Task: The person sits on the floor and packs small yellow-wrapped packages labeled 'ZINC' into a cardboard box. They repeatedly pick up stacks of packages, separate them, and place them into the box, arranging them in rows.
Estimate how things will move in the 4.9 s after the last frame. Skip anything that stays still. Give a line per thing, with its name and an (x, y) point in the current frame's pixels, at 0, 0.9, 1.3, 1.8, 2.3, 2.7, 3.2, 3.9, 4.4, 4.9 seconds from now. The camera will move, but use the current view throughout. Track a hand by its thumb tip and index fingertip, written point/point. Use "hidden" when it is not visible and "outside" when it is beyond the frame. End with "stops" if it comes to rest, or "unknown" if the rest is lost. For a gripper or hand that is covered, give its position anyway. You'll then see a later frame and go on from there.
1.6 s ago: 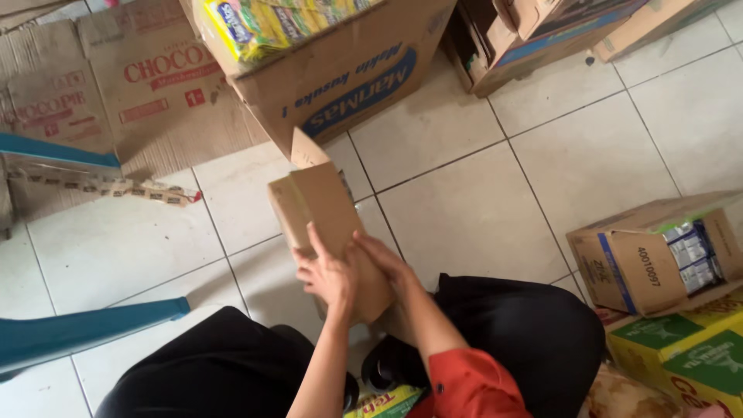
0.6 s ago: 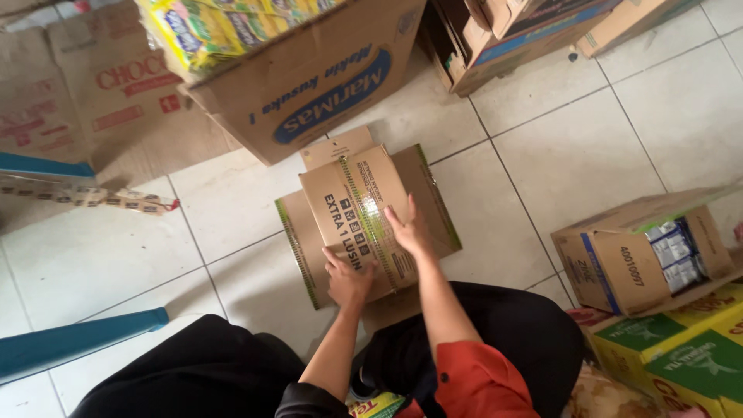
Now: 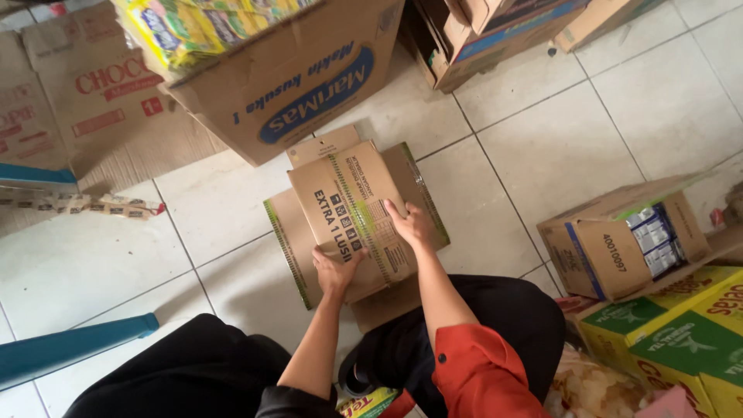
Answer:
brown cardboard box: (354, 221) (511, 177) (345, 269) (250, 279) (262, 285) (258, 277) (197, 269) (181, 272) (192, 262) (175, 257)
yellow ZINC sachet bundle: hidden hidden hidden hidden (368, 221) (368, 221) (360, 222) (356, 221) (347, 220) (313, 222)
left hand: (369, 248)/(319, 243) (286, 260)/(327, 230) (200, 275)/(242, 247) (167, 304)/(173, 288) (182, 302)/(169, 300) (165, 317)/(152, 305) (117, 329)/(97, 324) (276, 313)/(240, 279) (241, 298)/(229, 278) (294, 283)/(255, 248)
right hand: (385, 202)/(403, 204) (596, 192)/(536, 158) (580, 202)/(513, 172) (354, 245)/(354, 208) (352, 227)/(356, 210) (389, 226)/(417, 198) (386, 227)/(414, 208) (386, 224)/(413, 204) (379, 209)/(386, 197) (340, 185)/(342, 164)

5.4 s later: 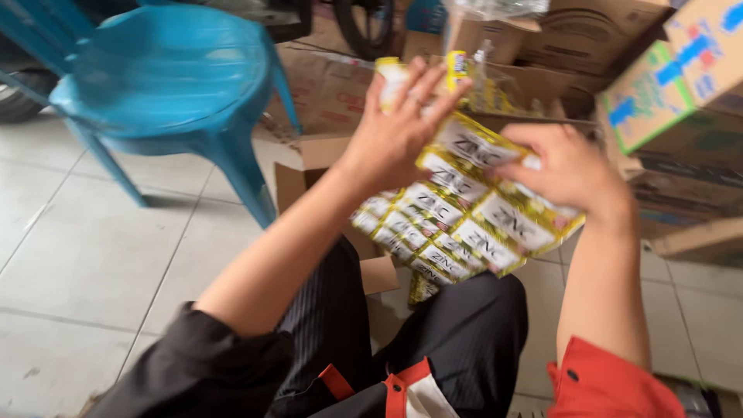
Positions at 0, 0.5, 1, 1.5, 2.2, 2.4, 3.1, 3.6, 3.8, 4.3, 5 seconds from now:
yellow ZINC sachet bundle: (464, 197) (454, 172) (398, 356) (399, 374) (395, 388) (394, 391) (387, 383) (386, 386) (384, 388) (373, 385) (415, 353)
yellow ZINC sachet strip: hidden hidden hidden hidden hidden hidden hidden hidden hidden (486, 408) outside
left hand: (428, 181)/(462, 85) (430, 126)/(427, 108) (379, 393)/(393, 376) (372, 333)/(381, 311) (435, 363)/(431, 331) (440, 364)/(432, 344) (430, 353)/(429, 336) (412, 361)/(425, 337) (413, 359)/(425, 335) (425, 364)/(431, 343) (467, 331)/(475, 320)
right hand: (497, 174)/(501, 147) (533, 142)/(514, 115) outside (436, 330)/(437, 313) (443, 363)/(456, 348) (443, 361)/(454, 356) (481, 365)/(481, 337) (451, 411)/(450, 389) (450, 404)/(455, 384) (475, 417)/(477, 404) outside

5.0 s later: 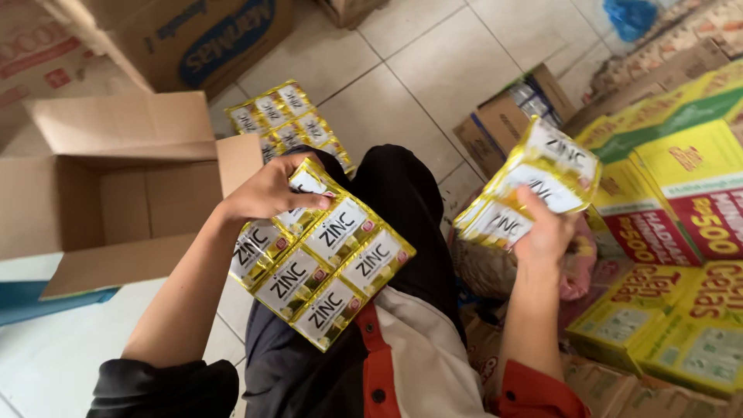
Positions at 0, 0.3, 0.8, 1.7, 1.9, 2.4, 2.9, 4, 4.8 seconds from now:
yellow ZINC sachet bundle: (319, 255) (359, 265) (374, 253) (374, 253) (374, 253) (374, 253) (371, 258) (363, 279) (372, 275)
yellow ZINC sachet strip: (534, 186) (531, 191) (357, 176) (181, 180) (204, 189) stops
left hand: (336, 206)/(335, 188) (399, 231)/(404, 205) (335, 210)/(328, 145) (173, 179)/(149, 157) (189, 217)/(181, 196) (241, 154)/(236, 141) (351, 216)/(355, 179) (365, 236)/(370, 235) (343, 296)/(339, 264)
right hand: (518, 192)/(548, 162) (531, 195)/(561, 163) (354, 185)/(362, 153) (252, 186)/(252, 149) (261, 180)/(260, 144) (329, 185)/(327, 165) (374, 216)/(368, 174) (406, 250)/(388, 234) (425, 283)/(404, 250)

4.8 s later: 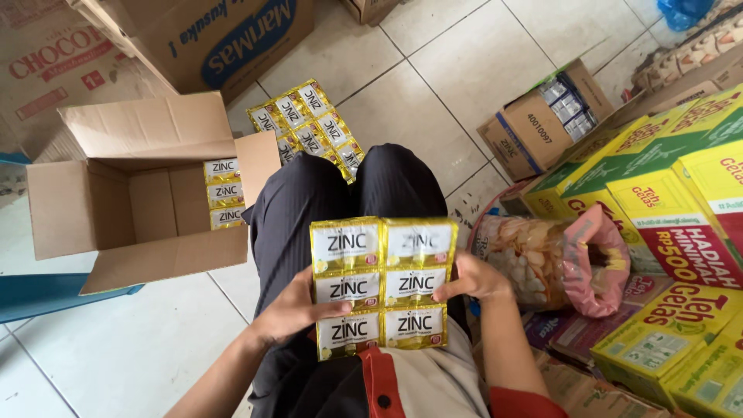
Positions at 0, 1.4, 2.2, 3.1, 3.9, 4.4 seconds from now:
yellow ZINC sachet bundle: (382, 286) (208, 228) (142, 221) (144, 199) stops
yellow ZINC sachet strip: hidden (443, 216) (336, 193) (217, 240) (177, 194) (185, 196)
left hand: (349, 310)/(348, 275) (201, 222)/(183, 199) (120, 207)/(99, 188) (133, 198)/(138, 196) (154, 199)/(147, 198) (227, 196)/(219, 189)
right hand: (437, 297)/(417, 261) (430, 229)/(449, 190) (325, 200)/(330, 175) (191, 237)/(199, 206) (210, 113)/(222, 96) (319, 113)/(322, 112)

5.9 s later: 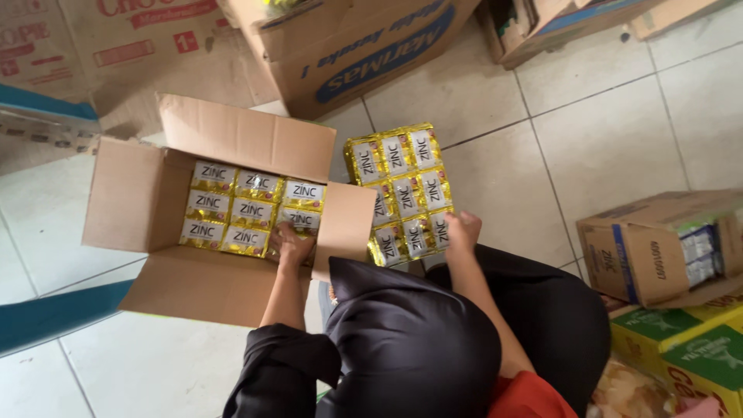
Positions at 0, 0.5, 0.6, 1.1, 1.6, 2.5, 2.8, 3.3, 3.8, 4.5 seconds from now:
yellow ZINC sachet bundle: (402, 193) (406, 195) (409, 196) (410, 198) (420, 210) outside outside outside outside outside
left hand: (320, 228)/(284, 212) (301, 228)/(284, 215) (303, 233)/(287, 220) (290, 257)/(278, 246) (294, 261)/(285, 249) (344, 298)/(400, 282) (386, 397)/(385, 341) outside/(351, 348) outside/(412, 382) outside
right hand: (444, 211)/(458, 208) (425, 221)/(436, 231) (430, 214)/(469, 226) (418, 212)/(449, 203) (419, 206)/(425, 192) outside outside outside/(474, 383) outside/(436, 382) outside

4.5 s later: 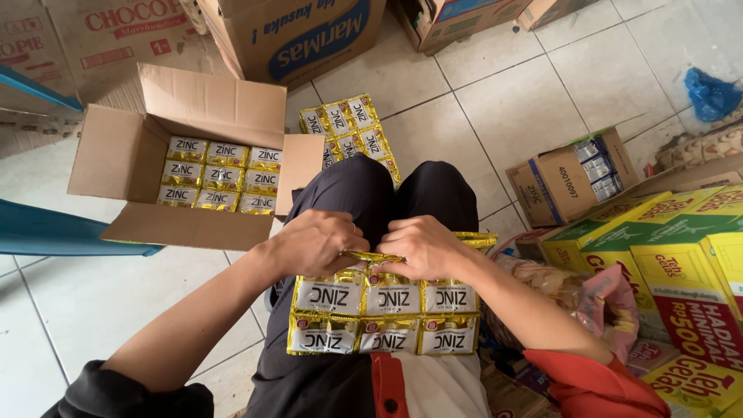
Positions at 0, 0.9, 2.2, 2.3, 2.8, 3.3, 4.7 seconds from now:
yellow ZINC sachet bundle: (388, 295) (390, 292) (389, 295) (386, 293) (394, 289) (382, 296) (360, 290)
yellow ZINC sachet strip: hidden hidden hidden hidden hidden (449, 300) (506, 233)
left hand: (360, 266)/(356, 255) (373, 279)/(373, 262) (360, 272)/(366, 254) (346, 269)/(362, 234) (433, 283)/(423, 256) (420, 278)/(418, 255) (461, 234)/(450, 182)
right hand: (373, 274)/(393, 258) (384, 279)/(399, 263) (397, 276)/(405, 252) (425, 275)/(426, 245) (445, 282)/(455, 263) (471, 285)/(466, 253) (510, 247)/(532, 214)

